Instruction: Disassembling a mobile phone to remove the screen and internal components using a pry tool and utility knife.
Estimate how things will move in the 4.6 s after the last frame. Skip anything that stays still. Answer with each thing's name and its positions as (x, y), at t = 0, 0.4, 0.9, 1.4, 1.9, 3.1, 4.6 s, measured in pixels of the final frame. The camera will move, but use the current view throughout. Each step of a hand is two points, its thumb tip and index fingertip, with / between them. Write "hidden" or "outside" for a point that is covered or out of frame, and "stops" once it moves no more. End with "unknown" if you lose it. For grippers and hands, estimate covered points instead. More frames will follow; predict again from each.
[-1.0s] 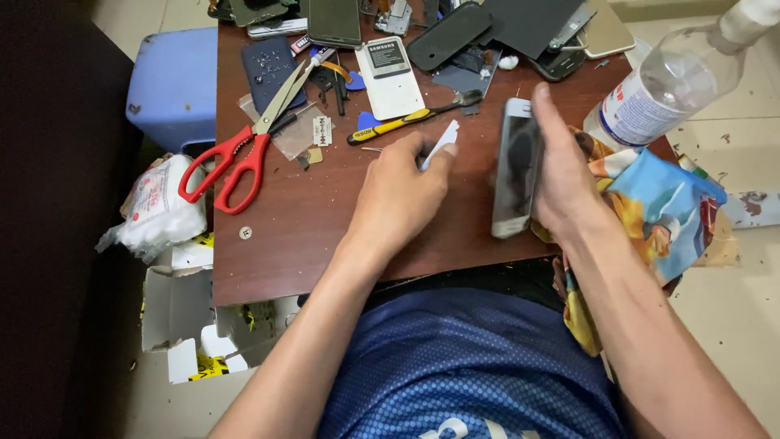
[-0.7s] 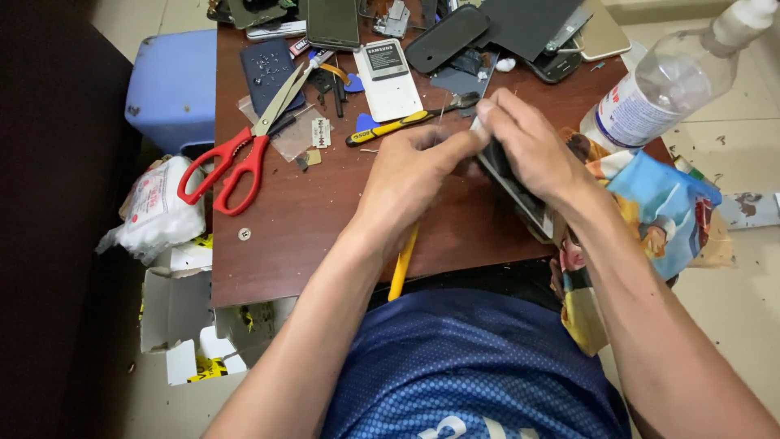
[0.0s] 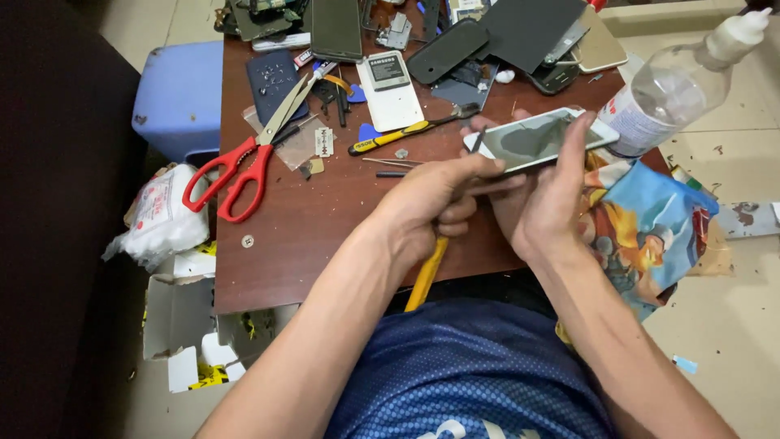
white smartphone: (541, 139) (560, 122) (549, 133) (550, 134) (551, 137) (540, 140) (543, 141)
yellow utility knife: (439, 245) (481, 173) (517, 172) hidden hidden hidden hidden
left hand: (487, 164)/(495, 170) (499, 172)/(485, 191) (510, 185)/(499, 205) (513, 201)/(510, 204) (523, 183)/(506, 199) (516, 171)/(502, 175) (513, 177)/(495, 141)
right hand: (595, 123)/(518, 114) (616, 93)/(527, 123) (587, 107)/(538, 143) (587, 108)/(540, 144) (582, 111)/(540, 150) (579, 106)/(524, 146) (584, 102)/(550, 127)

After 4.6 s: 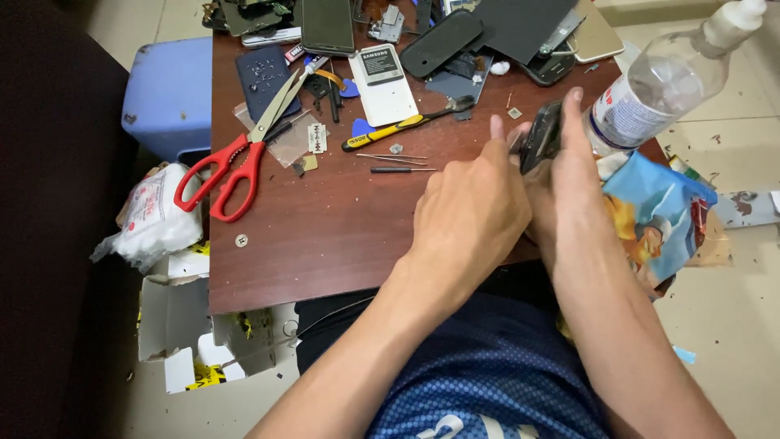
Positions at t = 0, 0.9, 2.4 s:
white smartphone: (541, 134) (534, 139) (523, 136)
left hand: (511, 171)/(492, 134) (518, 181)/(494, 170) (506, 204)/(514, 224)
right hand: (583, 93)/(548, 120) (574, 96)/(535, 129) (577, 115)/(512, 112)

